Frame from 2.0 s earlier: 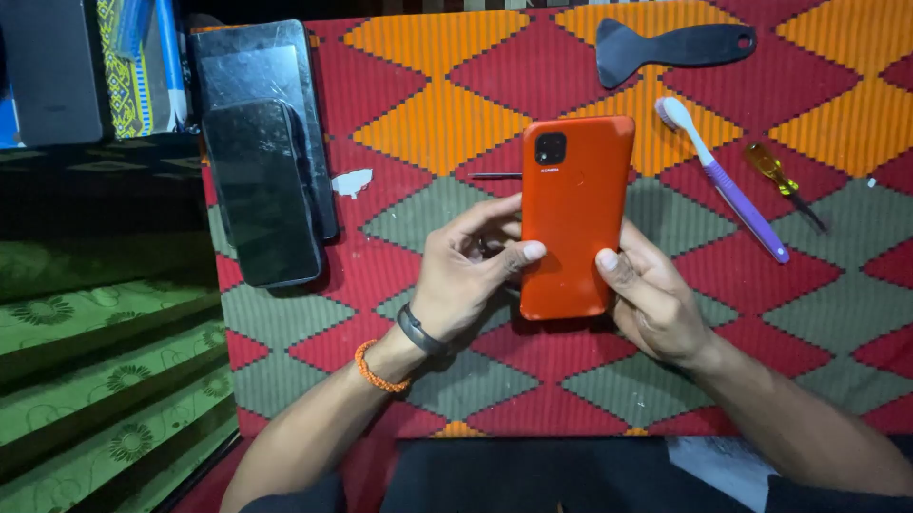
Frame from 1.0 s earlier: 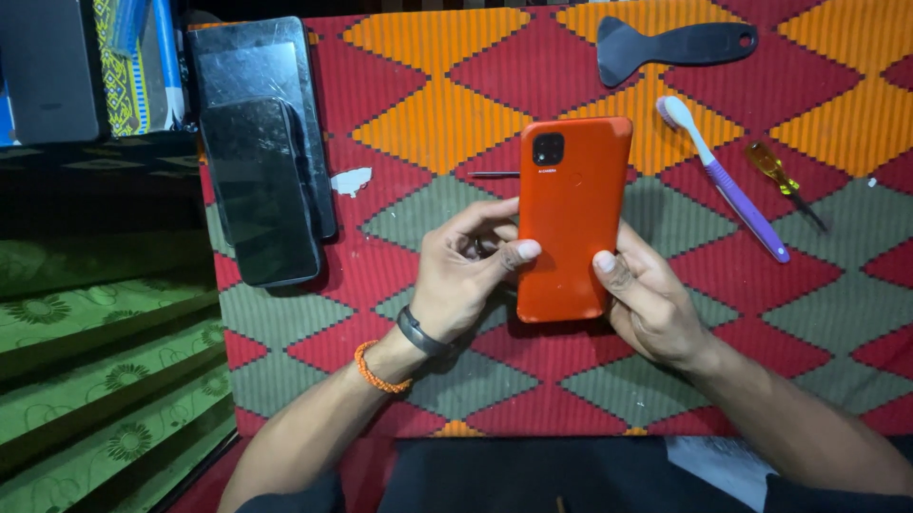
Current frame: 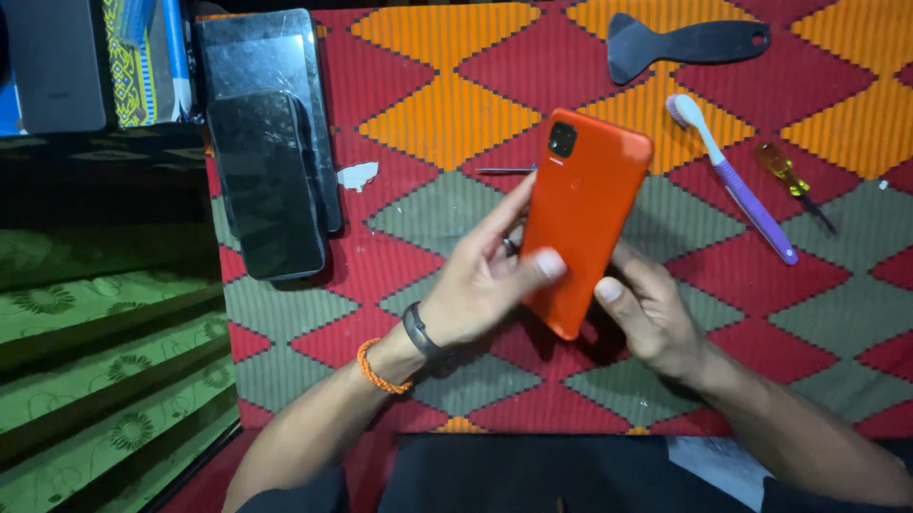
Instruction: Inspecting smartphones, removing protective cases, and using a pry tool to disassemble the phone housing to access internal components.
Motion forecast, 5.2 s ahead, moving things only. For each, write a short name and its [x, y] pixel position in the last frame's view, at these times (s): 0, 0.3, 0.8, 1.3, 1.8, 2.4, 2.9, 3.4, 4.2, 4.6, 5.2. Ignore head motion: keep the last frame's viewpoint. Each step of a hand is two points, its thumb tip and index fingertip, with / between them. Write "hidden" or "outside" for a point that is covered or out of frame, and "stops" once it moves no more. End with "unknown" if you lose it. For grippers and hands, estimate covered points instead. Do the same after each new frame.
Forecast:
orange smartphone: [585, 221] [570, 231] [584, 208] [579, 203] [591, 204] [593, 211] [598, 217] [591, 222] [586, 227] [587, 228] [588, 237]
dark blue smartphone: [268, 185] [268, 185] [268, 185] [268, 185] [268, 185] [266, 178] [407, 286] [324, 294] [283, 205] [280, 203] [283, 217]
black phone case: [268, 185] [268, 185] [268, 185] [268, 185] [268, 185] [266, 178] [407, 286] [324, 294] [283, 205] [280, 203] [283, 217]
left hand: [567, 261]/[545, 170] [587, 317]/[556, 177] [542, 245]/[555, 187] [533, 233]/[562, 201] [539, 233]/[545, 208] [322, 188]/[219, 136] [447, 304]/[370, 249] [370, 305]/[291, 270] [328, 219]/[252, 179] [328, 212]/[251, 179] [542, 283]/[538, 248]
right hand: [600, 284]/[573, 237] [594, 294]/[575, 222] [601, 261]/[611, 204] [609, 247]/[612, 203] [611, 251]/[615, 210] [618, 238]/[606, 193] [623, 241]/[606, 196] [619, 247]/[598, 199] [615, 248]/[594, 203] [616, 251]/[595, 203] [610, 250]/[595, 211]

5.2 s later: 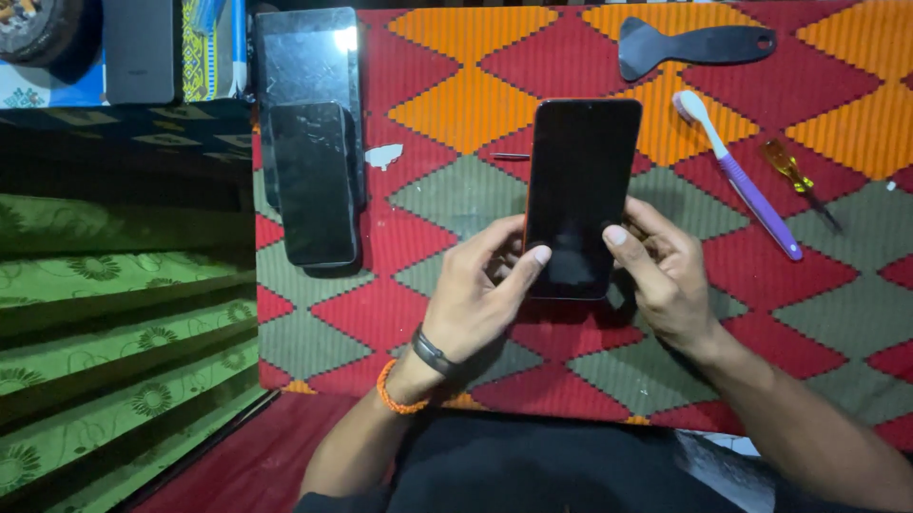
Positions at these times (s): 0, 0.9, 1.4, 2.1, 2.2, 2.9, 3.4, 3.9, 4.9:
orange smartphone: [581, 198] [561, 200] [426, 99] [423, 98] [423, 97] [424, 94] stops
dark blue smartphone: [314, 184] [314, 184] [314, 184] [314, 184] [314, 184] [313, 177] [417, 195] [595, 213] [588, 218]
black phone case: [314, 184] [314, 184] [314, 184] [314, 184] [314, 184] [313, 177] [417, 195] [595, 213] [588, 218]
left hand: [543, 255]/[541, 222] [584, 276]/[507, 167] [465, 148]/[403, 83] [464, 141]/[404, 89] [461, 138]/[403, 86] [363, 199]/[280, 142] [462, 236]/[395, 160] [407, 143]/[357, 88] [463, 113]/[404, 60]
right hand: [608, 229]/[598, 193] [577, 258]/[582, 216] [595, 244]/[568, 225] [591, 246]/[566, 237] [590, 248]/[565, 237] [584, 248]/[559, 240] [585, 252]/[558, 238] [616, 226]/[613, 191] [608, 233]/[604, 196]

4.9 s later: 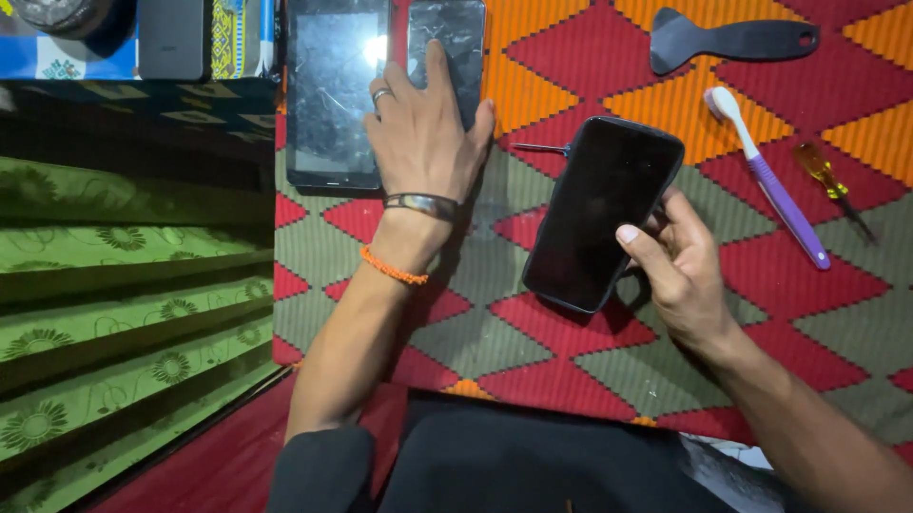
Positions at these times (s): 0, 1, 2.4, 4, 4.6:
orange smartphone: [445, 74] [323, 66] [328, 87] stops
dark blue smartphone: [603, 214] [598, 215] [659, 185] [631, 201] [607, 205]
black phone case: [603, 214] [598, 215] [659, 185] [631, 201] [607, 205]
blue-handled screwdriver: [553, 148] [553, 148] [506, 62] hidden [491, 19]
left hand: [483, 101]/[426, 45] [362, 100]/[314, 63] [468, 112]/[463, 98] unknown
right hand: [623, 230]/[623, 192] [616, 230]/[616, 195] [682, 201]/[688, 146] [658, 211]/[657, 160] [637, 215]/[638, 161]

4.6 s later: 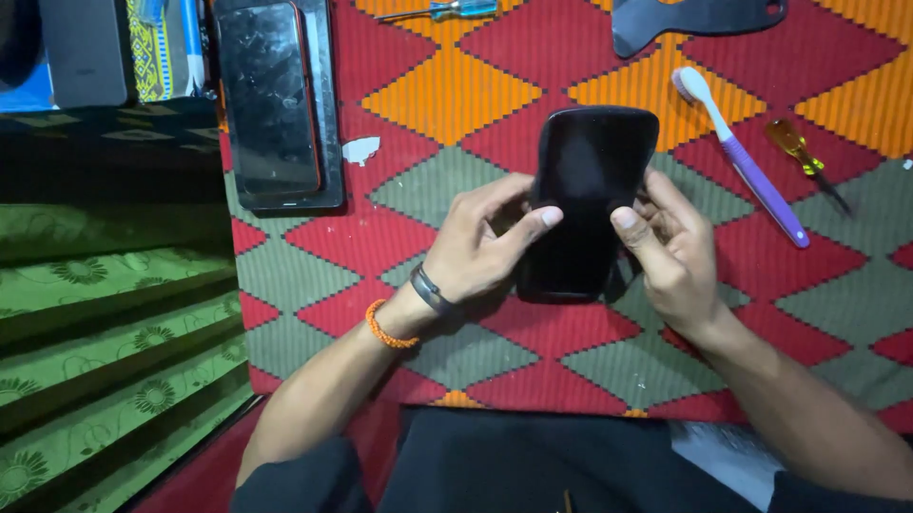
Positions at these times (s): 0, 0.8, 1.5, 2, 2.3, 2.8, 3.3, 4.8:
dark blue smartphone: [585, 204] [578, 211] [559, 247] [564, 260] [575, 259] [572, 271] [568, 263] [572, 263]
black phone case: [585, 204] [578, 211] [559, 247] [564, 260] [575, 259] [572, 271] [568, 263] [572, 263]
left hand: [553, 214]/[561, 194] [542, 205]/[553, 194] [532, 192]/[543, 195] [546, 205]/[553, 200] [561, 227]/[558, 201] [563, 232]/[544, 231] [563, 222]/[549, 218] [559, 225]/[564, 207]
right hand: [616, 211]/[613, 152] [605, 215]/[599, 164] [585, 220]/[559, 204] [598, 215]/[572, 221] [606, 204]/[583, 227] [615, 210]/[593, 247] [596, 226]/[575, 203] [591, 232]/[576, 218]

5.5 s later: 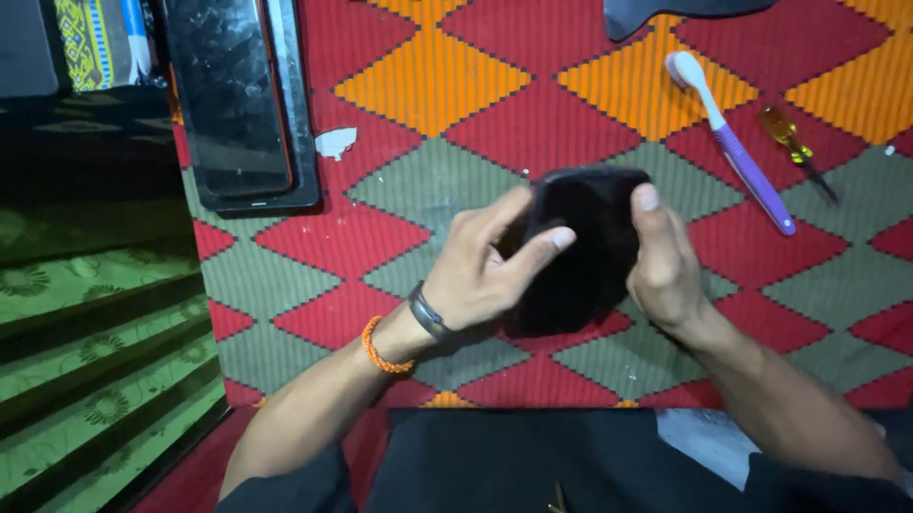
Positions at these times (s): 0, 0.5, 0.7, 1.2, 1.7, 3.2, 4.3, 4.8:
dark blue smartphone: [578, 251] [581, 207] [558, 176] [580, 134] [567, 139] [563, 222] [624, 308] [597, 328]
black phone case: [578, 251] [581, 207] [558, 176] [580, 134] [567, 139] [563, 222] [624, 304] [594, 318]
left hand: [561, 229]/[561, 211] [553, 226]/[542, 213] [536, 206]/[525, 190] [544, 240]/[533, 217] [547, 219]/[541, 214] [546, 234]/[528, 168] [575, 321]/[585, 272] [566, 358]/[571, 297]
right hand: [628, 192]/[579, 232] [622, 190]/[587, 190] [571, 226]/[560, 187] [594, 205]/[587, 148] [588, 221]/[584, 175] [646, 222]/[612, 183] [638, 357]/[625, 291] [612, 389]/[599, 314]

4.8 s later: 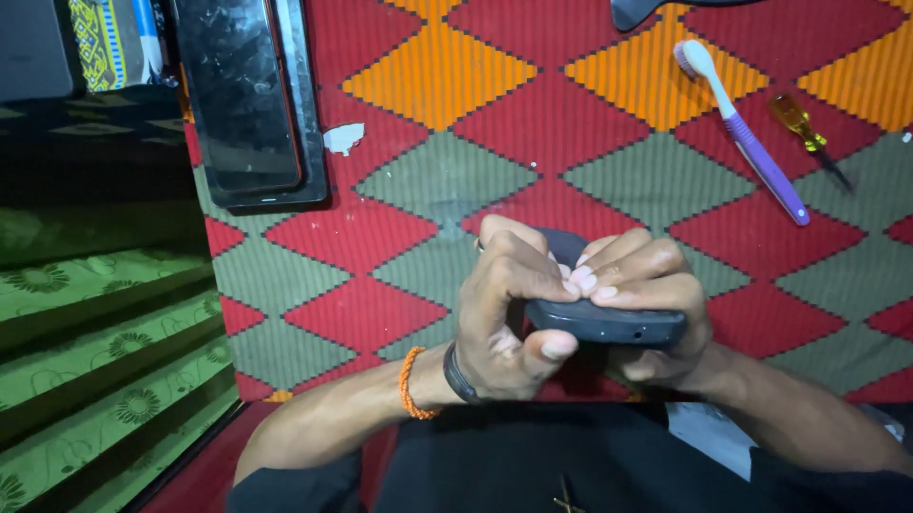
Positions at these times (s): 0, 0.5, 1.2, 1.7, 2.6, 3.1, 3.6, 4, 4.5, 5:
dark blue smartphone: [602, 321] [604, 311] [614, 296] [607, 300] [580, 321] [578, 314] [583, 328] [571, 343] [552, 283] [614, 171]
black phone case: [599, 311] [597, 309] [627, 285] [616, 284] [560, 295] [577, 281] [586, 257] [671, 129] [530, 160] [530, 160]
left hand: [571, 350]/[575, 290] [575, 326]/[557, 279] [579, 291]/[567, 286] [568, 290]/[561, 293] [552, 312]/[559, 309] [543, 306]/[559, 293] [558, 348]/[546, 336] [508, 403]/[588, 365] [563, 277]/[543, 232] [514, 195]/[507, 130]
right hand: [618, 382]/[604, 307] [618, 368]/[609, 287] [675, 288]/[599, 269] [650, 316]/[634, 261] [621, 320]/[620, 278] [610, 302]/[620, 249] [682, 258]/[664, 215] [776, 117]/[805, 78] [637, 105]/[631, 55] [616, 256]/[621, 233]

